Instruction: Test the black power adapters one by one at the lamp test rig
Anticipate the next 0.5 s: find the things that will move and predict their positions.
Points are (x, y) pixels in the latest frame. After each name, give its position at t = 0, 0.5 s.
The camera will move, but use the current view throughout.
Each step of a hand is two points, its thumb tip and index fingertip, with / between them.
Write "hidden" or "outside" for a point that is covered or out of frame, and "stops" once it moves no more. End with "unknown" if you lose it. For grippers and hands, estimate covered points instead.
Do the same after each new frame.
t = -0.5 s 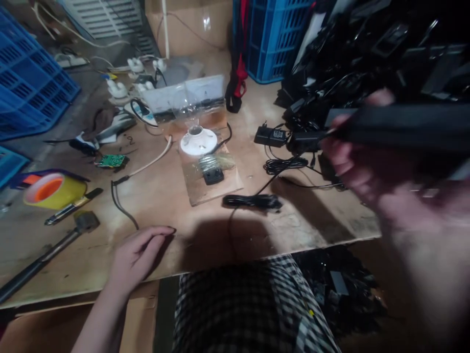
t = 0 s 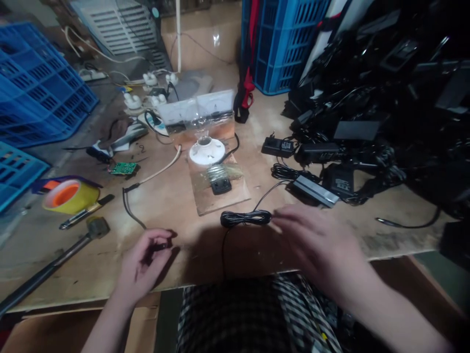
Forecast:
black and white test lead: (128, 209) (136, 220)
left hand: (167, 244)/(170, 239) (178, 259)/(179, 257)
right hand: (279, 235)/(268, 223) (221, 260)/(217, 263)

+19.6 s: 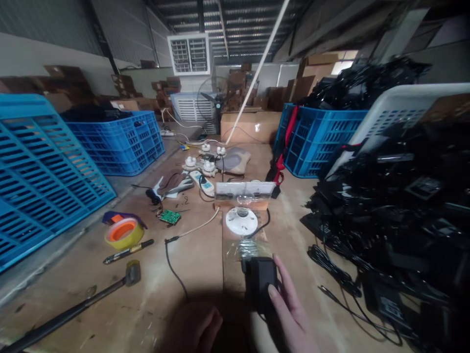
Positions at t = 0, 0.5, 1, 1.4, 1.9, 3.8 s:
black power adapter: (264, 284) outside stops
black power adapter: (384, 302) (384, 302) (358, 287) (359, 288) (359, 289) (262, 273)
black and white test lead: hidden hidden hidden (163, 271) (175, 274) (164, 266)
right hand: (270, 281)/(271, 256) (340, 272)/(339, 273) (306, 299)/(290, 297) (265, 282)/(258, 270) (263, 347)/(251, 343) (255, 277)/(271, 248)

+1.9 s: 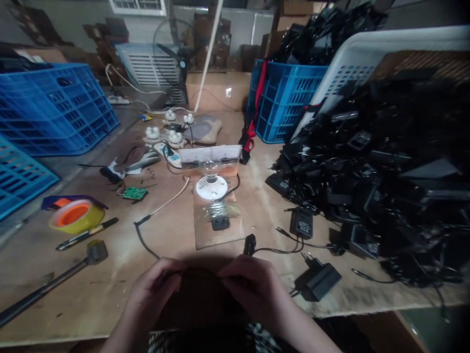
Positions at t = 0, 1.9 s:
black power adapter: (301, 223) (225, 226)
black and white test lead: (142, 243) (132, 240)
right hand: (226, 279)/(216, 279) (223, 232)/(239, 206)

